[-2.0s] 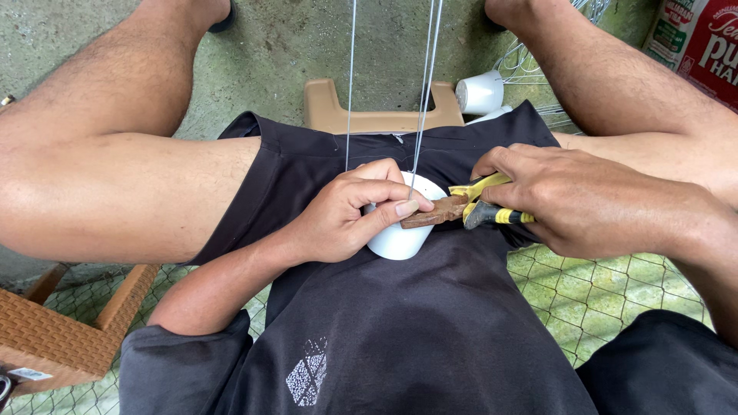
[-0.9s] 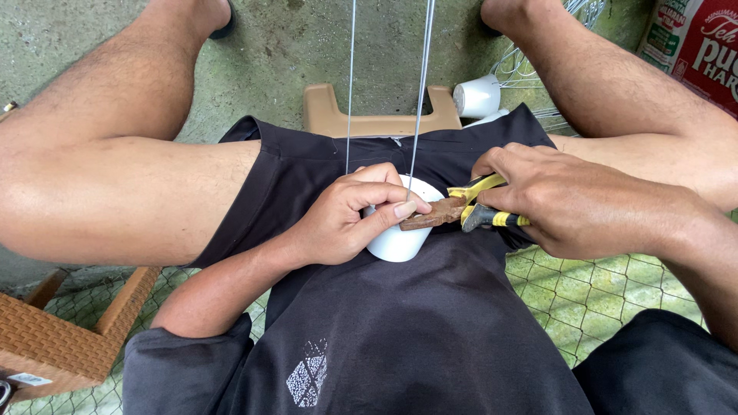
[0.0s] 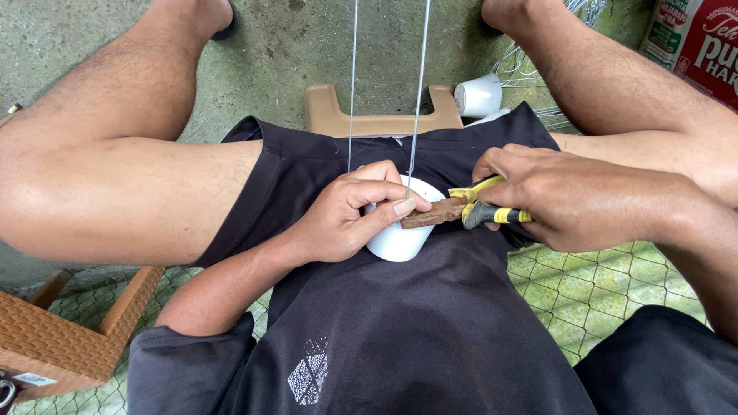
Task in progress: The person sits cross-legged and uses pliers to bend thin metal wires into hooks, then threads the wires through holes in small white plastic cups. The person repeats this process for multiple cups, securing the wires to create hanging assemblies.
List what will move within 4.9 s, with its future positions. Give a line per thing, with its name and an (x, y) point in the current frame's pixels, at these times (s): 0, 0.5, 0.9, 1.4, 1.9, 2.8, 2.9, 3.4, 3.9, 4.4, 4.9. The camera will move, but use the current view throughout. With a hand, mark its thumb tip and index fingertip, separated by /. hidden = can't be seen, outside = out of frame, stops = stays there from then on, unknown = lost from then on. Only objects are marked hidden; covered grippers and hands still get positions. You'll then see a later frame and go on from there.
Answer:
white plastic cup: (401, 224) (401, 226) (402, 226) (401, 225) (402, 227) (404, 228) (406, 228) (404, 228) (400, 229) (400, 224) (359, 211)
yellow and black pliers: (470, 207) (471, 209) (468, 209) (468, 208) (469, 208) (480, 198) (513, 185) outside outside outside outside
three-strand metal wire hanger: (420, 92) (421, 95) (420, 99) (421, 94) (422, 92) (420, 54) (420, 42) outside outside outside outside
left hand: (408, 208)/(425, 205) (408, 210)/(426, 206) (407, 210)/(425, 205) (406, 211)/(425, 205) (408, 213)/(425, 206) (405, 210)/(424, 201) (405, 214)/(420, 200) (406, 215)/(387, 213) (401, 211)/(381, 212) (397, 202)/(378, 202) (309, 161)/(324, 170)
right hand: (535, 221)/(469, 210) (533, 216)/(470, 204) (532, 218)/(469, 207) (528, 214)/(468, 200) (527, 215)/(471, 198) (545, 210)/(485, 196) (582, 196)/(521, 189) outside outside (410, 107)/(394, 80) (434, 93)/(416, 58)

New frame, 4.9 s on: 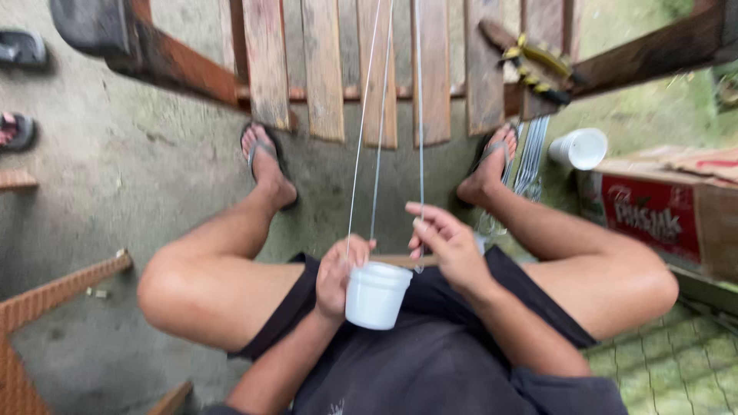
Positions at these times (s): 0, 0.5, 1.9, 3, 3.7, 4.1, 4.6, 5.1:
white plastic cup: (376, 295) (385, 301) (401, 281) (400, 277) stops
three-strand metal wire hanger: (384, 127) (398, 200) (401, 196) (395, 195) (400, 197) (401, 198) (392, 196) (390, 197)
left hand: (346, 257)/(353, 268) (347, 246)/(358, 273) (400, 277)/(393, 272) (402, 268)/(394, 267) (403, 270)/(396, 268) (406, 271)/(400, 268) (400, 272)/(409, 264) (404, 274)/(413, 269)
right hand: (420, 224)/(408, 208) (419, 250)/(417, 246) (417, 253)/(411, 246) (416, 256)/(406, 244) (417, 266)/(432, 267) (428, 268)/(435, 271) (427, 269)/(435, 271) (422, 270)/(432, 271)

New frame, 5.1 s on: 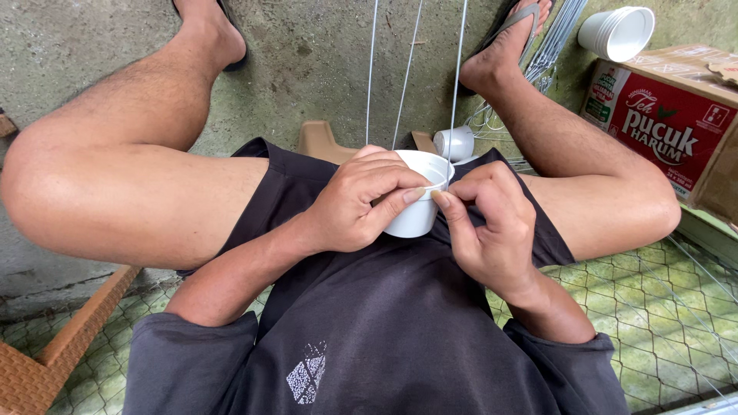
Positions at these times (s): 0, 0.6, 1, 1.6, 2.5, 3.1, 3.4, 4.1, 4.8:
white plastic cup: (415, 195) (411, 208) (401, 212) (385, 205) (369, 214) (378, 208) (393, 204) (410, 183) (418, 181)
three-strand metal wire hanger: (407, 78) (411, 79) (421, 78) (409, 6) (412, 81) (428, 82) (442, 86) (428, 76) (437, 75)
left hand: (416, 196)/(426, 188) (408, 201)/(417, 197) (403, 215)/(398, 197) (385, 198)/(372, 190) (312, 162)/(326, 188) (316, 155)/(342, 162) (391, 198)/(380, 159) (419, 162)/(407, 166) (425, 157)/(414, 163)
right hand: (437, 190)/(452, 193) (433, 201)/(441, 190) (444, 193)/(434, 186) (417, 118)/(407, 96) (420, 181)/(409, 168) (419, 197)/(405, 179) (424, 191)/(410, 177) (443, 162)/(457, 170) (442, 163)/(452, 167)

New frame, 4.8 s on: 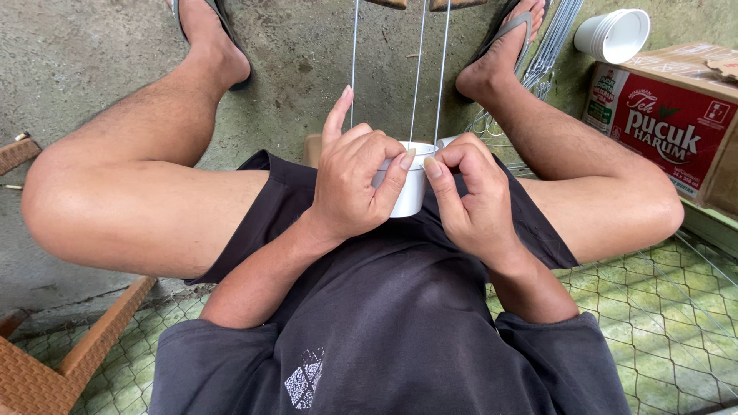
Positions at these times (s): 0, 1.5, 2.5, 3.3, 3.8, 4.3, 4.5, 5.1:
white plastic cup: (405, 181) (399, 177) (389, 194) (391, 196) (392, 190) (398, 187) stops
three-strand metal wire hanger: (417, 78) (421, 74) (447, 84) (452, 82) (443, 79) (446, 66) (441, 66) (442, 83)
left hand: (410, 157)/(400, 163) (403, 177)/(405, 157) (369, 185)/(372, 169) (367, 199)/(371, 178) (381, 198)/(383, 176) (390, 192)/(394, 174) (392, 191)/(400, 169) (394, 197)/(396, 181)
right hand: (428, 163)/(437, 166) (426, 157)/(437, 162) (452, 168)/(464, 178) (457, 169)/(477, 180) (444, 169)/(462, 176) (443, 166)/(459, 171) (442, 165)/(456, 172) (437, 170)/(452, 178)

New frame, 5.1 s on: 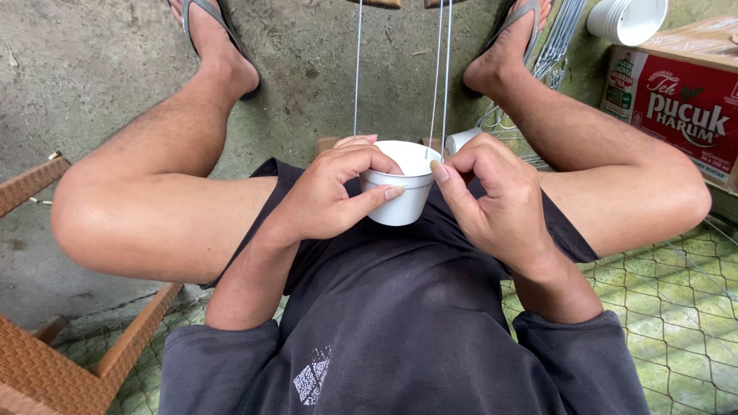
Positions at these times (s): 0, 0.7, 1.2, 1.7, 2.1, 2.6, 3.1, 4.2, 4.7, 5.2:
white plastic cup: (400, 184) (400, 184) (400, 181) (398, 174) (400, 160) (405, 141) (405, 141) (400, 135) stops
three-strand metal wire hanger: (436, 78) (422, 77) (419, 69) (411, 25) outside outside outside outside outside outside
left hand: (395, 195)/(396, 179) (400, 181)/(408, 163) (405, 172)/(410, 153) (406, 162)/(405, 147) (407, 140)/(405, 132) (412, 114)/(410, 112) (410, 117)/(409, 114) (400, 107)/(404, 114) (395, 102)/(403, 114) (391, 103)/(402, 116)
right hand: (435, 166)/(451, 173) (426, 165)/(441, 172) (423, 161)/(438, 166) (413, 155)/(430, 162) (419, 139)/(428, 142) (426, 113)/(432, 118) (423, 118)/(430, 124) (409, 119)/(415, 124) (405, 114)/(409, 117) (402, 118)/(404, 120)

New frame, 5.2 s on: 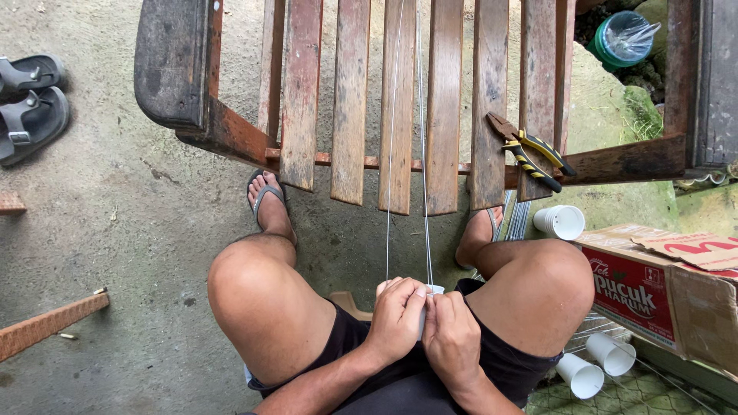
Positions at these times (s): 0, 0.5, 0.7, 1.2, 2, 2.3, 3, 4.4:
white plastic cup: (427, 308) (422, 318) (422, 316) (421, 315) (422, 314) (423, 313) (419, 325) (407, 351)
three-strand metal wire hanger: (421, 144) (424, 153) (426, 154) (423, 147) (424, 140) (423, 133) (425, 163) (426, 221)
left hand: (421, 290)/(427, 297) (421, 298)/(423, 300) (424, 297)/(426, 298) (427, 297)/(424, 298) (431, 300)/(425, 297) (435, 296)/(426, 295) (419, 308)/(420, 308) (402, 347)/(397, 342)
right hand: (429, 300)/(430, 301) (430, 305)/(436, 308) (432, 305)/(439, 307) (432, 304)/(437, 303) (433, 304)/(438, 301) (436, 301)/(440, 299) (427, 314)/(434, 316) outside

